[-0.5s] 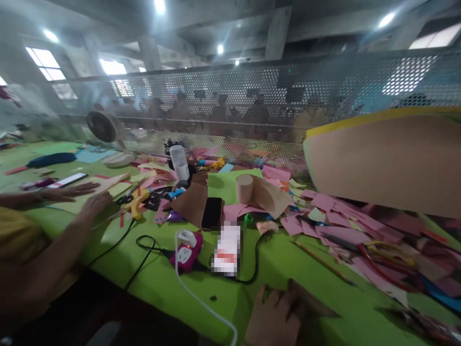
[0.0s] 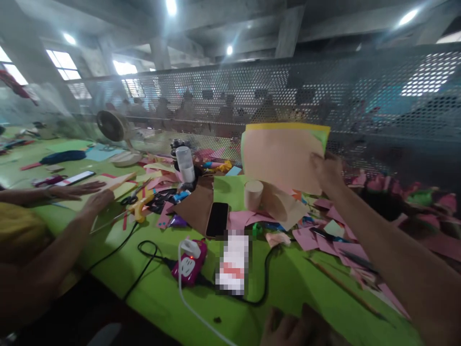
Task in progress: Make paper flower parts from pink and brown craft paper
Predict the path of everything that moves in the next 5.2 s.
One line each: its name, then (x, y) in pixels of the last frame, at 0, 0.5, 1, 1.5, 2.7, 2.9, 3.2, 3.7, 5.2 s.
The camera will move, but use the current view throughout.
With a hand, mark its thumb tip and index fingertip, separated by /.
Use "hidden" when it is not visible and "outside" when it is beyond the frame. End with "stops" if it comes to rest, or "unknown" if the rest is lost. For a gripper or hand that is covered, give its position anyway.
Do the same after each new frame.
left hand: (316, 339)/(319, 336) outside/(323, 339) outside/(325, 335) outside/(325, 338) outside/(331, 331) outside/(333, 331) outside/(340, 338) outside/(342, 341) outside/(335, 331)

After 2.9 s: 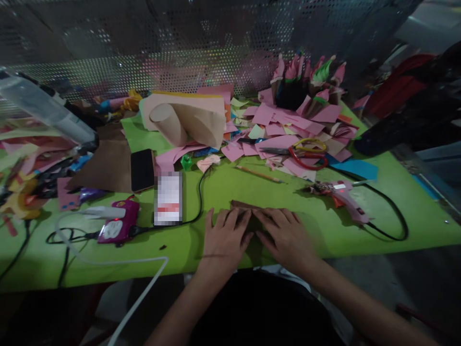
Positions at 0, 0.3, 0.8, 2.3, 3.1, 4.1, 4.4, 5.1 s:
folded brown paper piece: (243, 209) (245, 209) (244, 210) (244, 209) (244, 214) (251, 210) (249, 199) (237, 168)
left hand: (247, 231)/(249, 211) (249, 231)/(252, 212) (249, 231)/(254, 213) (250, 231)/(250, 210) (233, 228)/(230, 213) (248, 217)/(249, 202) (251, 198)/(245, 185) (248, 171)/(246, 162)
right hand: (258, 228)/(254, 213) (263, 230)/(256, 215) (267, 230)/(261, 213) (264, 230)/(260, 211) (266, 228)/(260, 208) (272, 219)/(263, 203) (264, 205)/(263, 206) (266, 207)/(265, 210)

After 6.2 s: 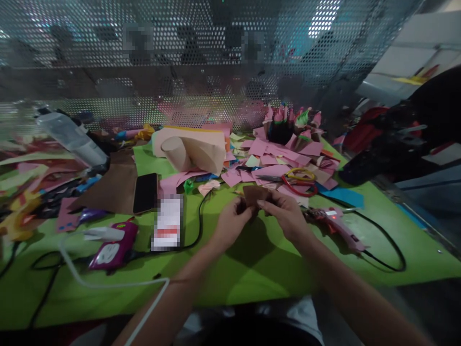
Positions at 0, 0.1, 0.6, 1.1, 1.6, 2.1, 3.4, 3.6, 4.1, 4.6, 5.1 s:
folded brown paper piece: (254, 196) (255, 196) (254, 195) (253, 202) (258, 202) (259, 202) (264, 196) (263, 196) (269, 193) (273, 191) (266, 197)
left hand: (258, 208)/(253, 208) (258, 208)/(253, 209) (251, 205)/(248, 204) (256, 211)/(260, 203) (255, 202)/(262, 207) (257, 202)/(259, 205) (255, 198)/(249, 212) (255, 198)/(249, 213) (254, 198)/(253, 212) (253, 201)/(254, 198) (246, 208)/(259, 194)
right hand: (257, 203)/(257, 204) (258, 203)/(257, 203) (264, 195)/(262, 189) (256, 205)/(255, 203) (256, 207)/(254, 208) (255, 211)/(250, 211) (259, 201)/(257, 201) (259, 201)/(256, 200) (263, 198)/(259, 198) (266, 195)/(264, 195) (257, 205)/(253, 207)

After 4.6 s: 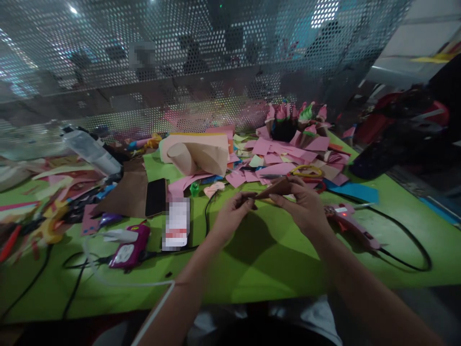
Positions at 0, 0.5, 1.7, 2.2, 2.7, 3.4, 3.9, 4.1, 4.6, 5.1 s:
folded brown paper piece: (276, 189) (270, 196) (273, 197) (273, 197) (273, 196) (272, 197) (263, 203) stops
left hand: (256, 201)/(258, 198) (251, 208)/(263, 193) (257, 200)/(255, 213) (257, 199)/(255, 214) (257, 201)/(255, 211) (255, 200)/(256, 201) (255, 207)/(260, 196) stops
right hand: (269, 194)/(267, 194) (260, 204)/(258, 206) (260, 204)/(256, 196) (262, 202)/(257, 200) (263, 201)/(258, 199) (263, 203)/(261, 196) (258, 214)/(246, 204) (260, 217)/(250, 205) (259, 210)/(245, 211) (256, 211)/(242, 209)

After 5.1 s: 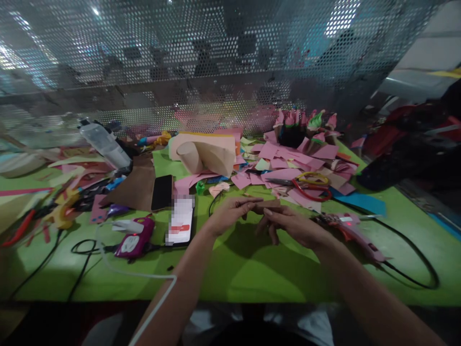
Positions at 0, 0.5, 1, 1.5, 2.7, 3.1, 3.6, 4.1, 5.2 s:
folded brown paper piece: (267, 206) (270, 200) (271, 199) (273, 198) (274, 198) (273, 199) (271, 200) (264, 208) (258, 202)
left hand: (258, 204)/(265, 200) (256, 201)/(262, 195) (257, 198)/(258, 206) (254, 198)/(253, 205) (255, 206)/(256, 197) (253, 207)/(260, 205) (252, 207)/(259, 204) (253, 215)/(261, 210) (248, 197)/(263, 209)
right hand: (261, 213)/(246, 210) (262, 208)/(251, 210) (262, 206)/(251, 207) (265, 204)/(254, 205) (269, 201)/(257, 205) (271, 200)/(257, 206) (269, 201)/(256, 207) (259, 215)/(252, 217) (266, 206)/(264, 206)

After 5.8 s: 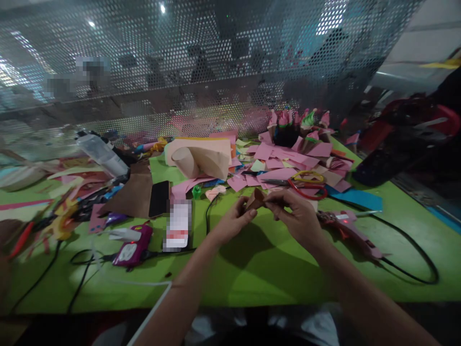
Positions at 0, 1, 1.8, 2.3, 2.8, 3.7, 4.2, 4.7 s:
folded brown paper piece: (256, 200) (256, 202) (260, 209) (263, 204) (250, 208) hidden hidden hidden
beige paper roll with loose end: (187, 162) (187, 162) (187, 162) (187, 162) (185, 166) (225, 200) (218, 212) (211, 207)
right hand: (266, 202)/(264, 203) (263, 204)/(262, 206) (261, 210)/(262, 213) (263, 202)/(264, 200) (259, 203)/(259, 190) (262, 185)/(254, 184) (295, 156)/(290, 151) (256, 220)/(249, 194)

